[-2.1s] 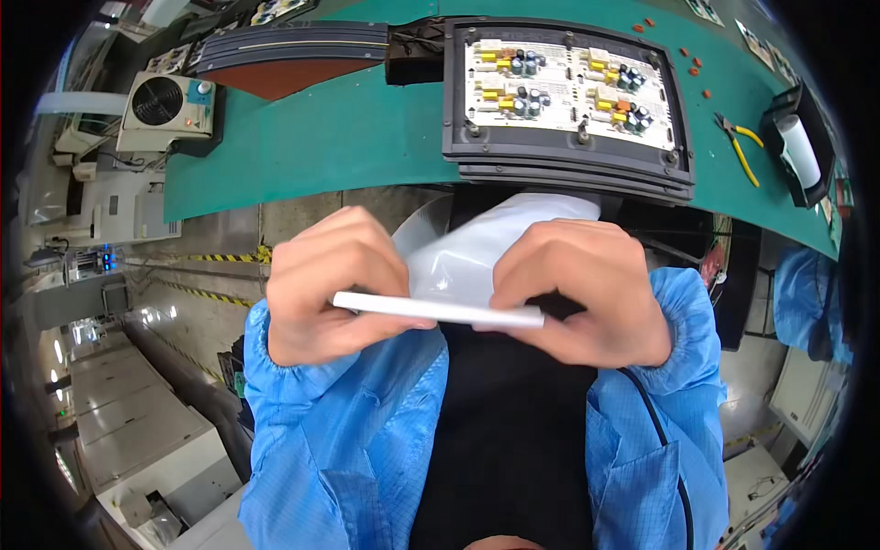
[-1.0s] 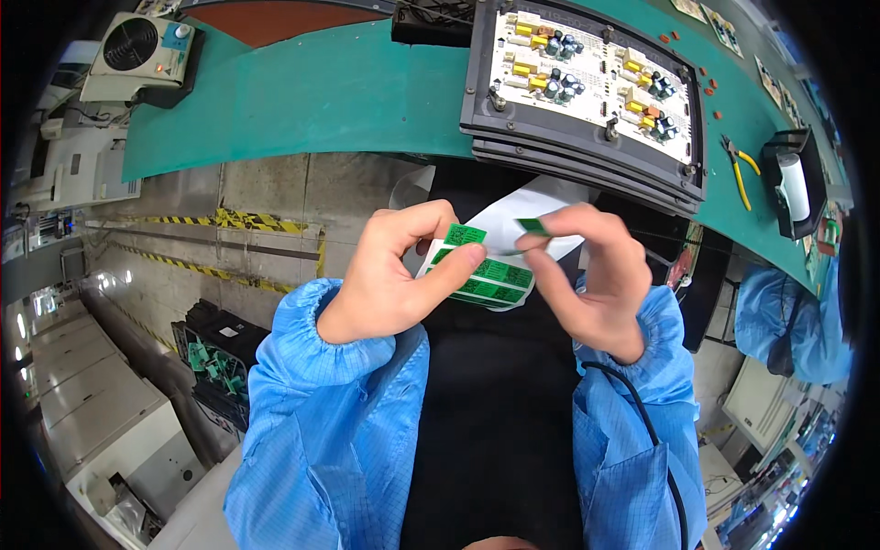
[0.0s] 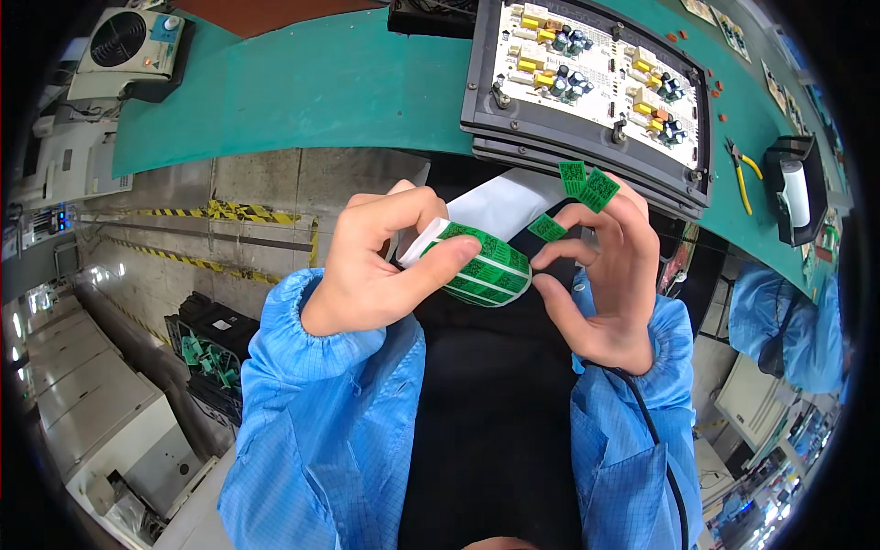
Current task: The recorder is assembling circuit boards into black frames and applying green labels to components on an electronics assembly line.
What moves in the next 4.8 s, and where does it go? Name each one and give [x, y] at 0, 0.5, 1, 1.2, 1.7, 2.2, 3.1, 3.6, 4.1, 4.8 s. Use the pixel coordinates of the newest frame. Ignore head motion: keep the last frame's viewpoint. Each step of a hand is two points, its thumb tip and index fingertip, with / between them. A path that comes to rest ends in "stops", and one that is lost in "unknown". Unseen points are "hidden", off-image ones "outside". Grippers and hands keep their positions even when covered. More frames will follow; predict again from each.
sheet of green labels: [481, 261] [511, 273] [491, 210] [491, 211] [500, 211] stops
small green label: hidden [612, 168] [595, 105] stops
small green label: [546, 228] [635, 126] [593, 65] [587, 61] [620, 25] [609, 49] [595, 63] stops
small green label: [597, 190] [696, 77] [595, 24] [594, 23] outside outside [692, 116] [685, 114] stops
small green label: [573, 177] [670, 76] [573, 3] [567, 5] outside outside [691, 55] [691, 62] [685, 148] [679, 150]
left hand: [470, 251]/[436, 257] [503, 277]/[494, 263] [567, 225]/[579, 194] [540, 225]/[549, 191] [506, 339]/[531, 321] outside [468, 1]/outside stops
right hand: [540, 278]/[601, 182] [633, 180]/[705, 82] [608, 99]/[584, 10] [598, 98]/[576, 14] [606, 48]/outside [616, 55]/outside [700, 105]/[693, 62] [692, 104]/[702, 66] [687, 153]/[696, 157] [682, 153]/[695, 155]

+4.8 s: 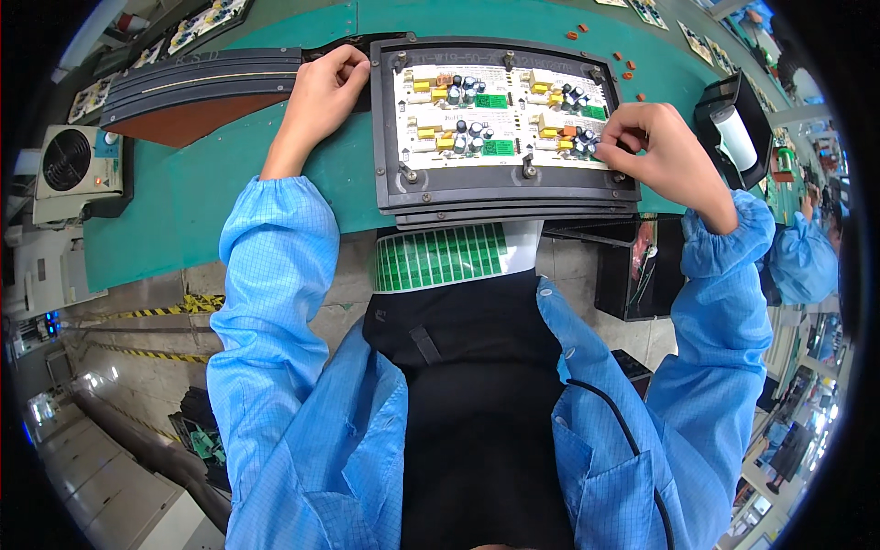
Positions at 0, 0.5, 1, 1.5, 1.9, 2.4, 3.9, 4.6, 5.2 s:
four-circuit board panel: [513, 117] [513, 117] [513, 117] [513, 117] [513, 117] [513, 122] [658, 40] [536, 323] [535, 350]
yellow-handled cutters: [688, 145] [688, 145] [688, 145] [688, 145] [688, 145] [688, 145] hidden [676, 135] [599, 261]
left hand: [366, 65]/[362, 67] [410, 135]/[396, 119] [430, 212]/[398, 170] [389, 62]/[380, 46] [402, 64]/[402, 46] [390, 52]/[405, 40] [277, 78]/[342, 60] [369, 250]/[467, 264] [445, 298]/[513, 297]
right hand: [604, 154]/[618, 150] [626, 207]/[642, 173] [552, 214]/[545, 168] [602, 76]/[595, 54] [514, 62]/[517, 32] [564, 90]/[561, 77] [700, 123]/[715, 101] [687, 163]/[692, 123] [612, 295]/[615, 259]

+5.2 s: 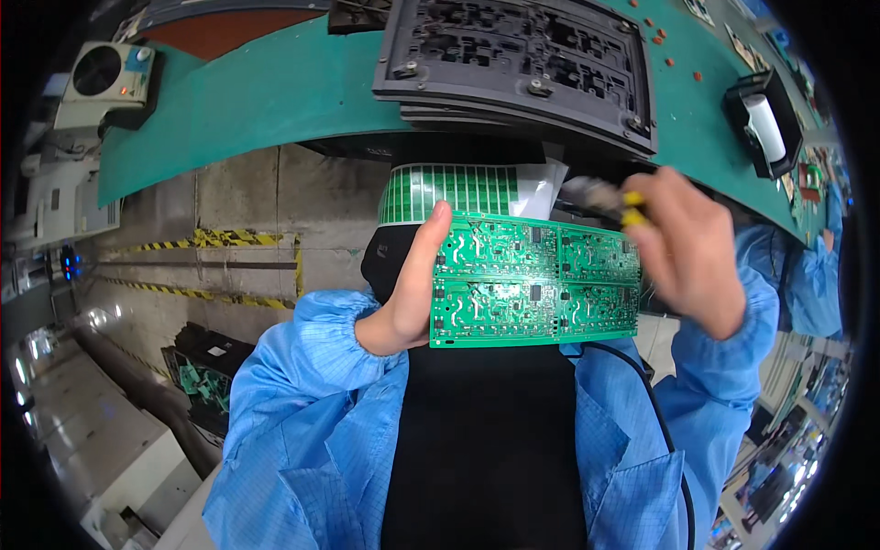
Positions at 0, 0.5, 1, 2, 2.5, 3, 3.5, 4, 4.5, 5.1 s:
four-circuit board panel: [539, 280] [532, 274] [529, 273] [501, 272] [505, 280] [501, 290] [458, 250] [366, 13] outside outside
yellow-handled cutters: [619, 203] [569, 244] [604, 244] [593, 284] [601, 246] [604, 254] [720, 125] [720, 135] [721, 145] [721, 145]
left hand: [445, 197]/[521, 219] [447, 190]/[527, 212] [431, 192]/[500, 216] [398, 188]/[464, 197] [399, 192]/[470, 201] [378, 193]/[452, 219] [334, 166]/[402, 186] [255, 24]/outside unknown
right hand: [630, 231]/[636, 194] [570, 272]/[593, 236] [596, 271]/[624, 236] [585, 304]/[619, 278] [599, 267]/[629, 239] [597, 270]/[634, 253] [706, 128]/[721, 138] [473, 36]/outside outside outside

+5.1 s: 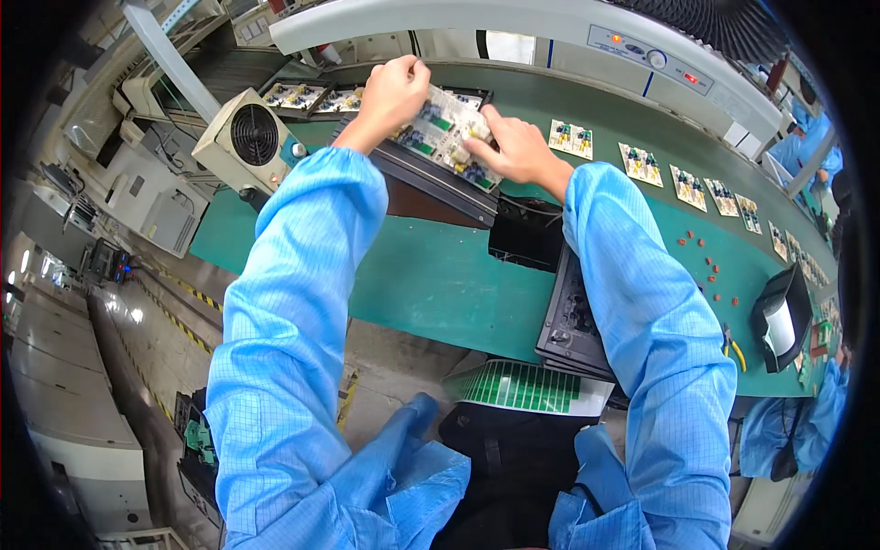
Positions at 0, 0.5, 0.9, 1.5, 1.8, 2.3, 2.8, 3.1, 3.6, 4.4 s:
four-circuit board panel: [447, 135] [460, 92] [458, 141] [461, 142] [531, 149] hidden hidden hidden hidden hidden
two-circuit board half: hidden hidden hidden hidden hidden [620, 194] [700, 310] [709, 368] [716, 412] [742, 375]
two-circuit board half: hidden hidden hidden hidden hidden [685, 256] [747, 372] [742, 425] [735, 470] [753, 441]
black frame with circuit panel: [467, 102] [467, 102] [467, 102] [467, 102] [467, 102] [467, 102] [467, 102] [442, 104] [456, 116] [641, 285]
left hand: [426, 64]/[414, 76] [391, 77]/[409, 85] [426, 95]/[437, 67] [477, 99]/[439, 105] [525, 95]/[497, 106] [681, 146]/[632, 174] [568, 145]/[554, 129] [471, 146]/[462, 120] [477, 131]/[467, 117] [662, 331]/[668, 328]
right hand: [467, 139]/[485, 122] [450, 121]/[457, 136] [466, 159]/[464, 124] [476, 147]/[487, 133] [551, 106]/[556, 129] [686, 181]/[648, 192] [767, 296]/[723, 319] [768, 365]/[733, 376] [767, 419]/[734, 423] [783, 396]/[760, 393]

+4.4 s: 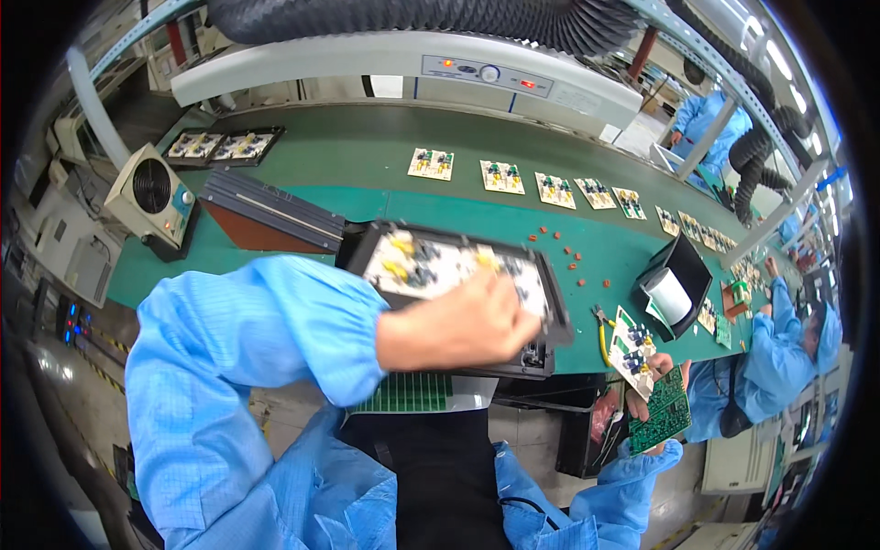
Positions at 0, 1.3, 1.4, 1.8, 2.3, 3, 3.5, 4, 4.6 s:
two-circuit board half: [633, 351] [383, 150] [386, 159] [376, 160] stops
two-circuit board half: [661, 411] hidden hidden [619, 364] [503, 191] [340, 138] [335, 159] [332, 161] [326, 165]
black frame with circuit panel: [454, 278] [476, 317] stops
left hand: [493, 318]/[494, 315] [374, 149]/[384, 149] [383, 165]/[387, 161] [370, 144]/[362, 144] [487, 176]/[497, 170] [321, 120]/[323, 131] [327, 142]/[323, 146] [337, 150]/[322, 134] [368, 312]/[367, 292]
right hand: [688, 361]/[653, 363] [648, 363]/[628, 348] [628, 359]/[613, 351] [632, 308]/[604, 310] [606, 176]/[611, 149] [783, 330]/[778, 290] [796, 361]/[793, 318] [760, 426]/[759, 388] [625, 529]/[630, 502]

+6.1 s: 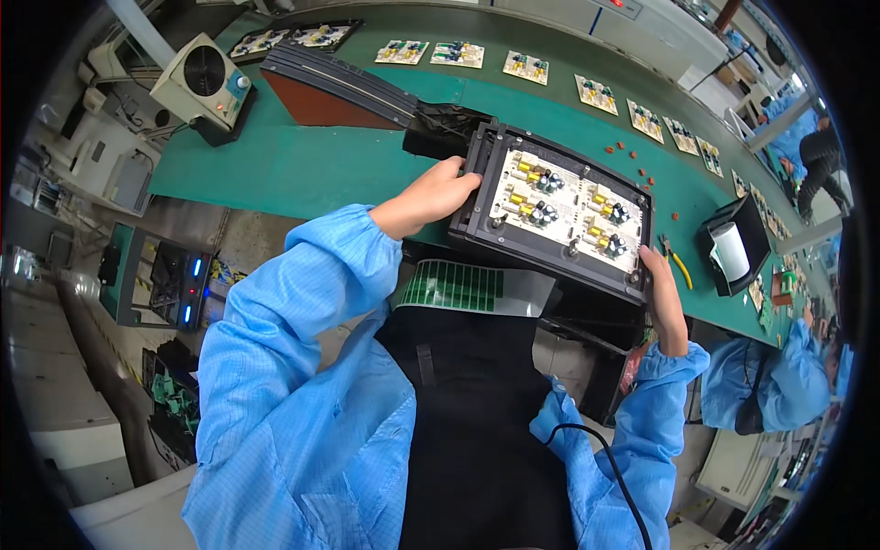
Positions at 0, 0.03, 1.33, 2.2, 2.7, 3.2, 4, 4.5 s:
stack of black frames: [550, 227] [551, 227] [217, 240] [141, 292] [168, 294] [190, 330] [238, 335] [238, 335]
black frame with circuit panel: [569, 209] [570, 209] [608, 174] [569, 210] [572, 212] [522, 195] [520, 203] [520, 203]
left hand: [478, 171]/[474, 169] [480, 171]/[475, 167] [188, 304]/[209, 278] [139, 317]/[136, 313] [232, 309]/[229, 314] [230, 342]/[221, 344] [386, 300]/[382, 300] [444, 332]/[443, 337]
right hand: [640, 248]/[632, 243] [641, 248]/[631, 243] [689, 234]/[678, 218] [643, 246]/[631, 244] [637, 248]/[626, 246] [588, 218]/[583, 231] [647, 204]/[657, 189] [636, 172]/[641, 169]

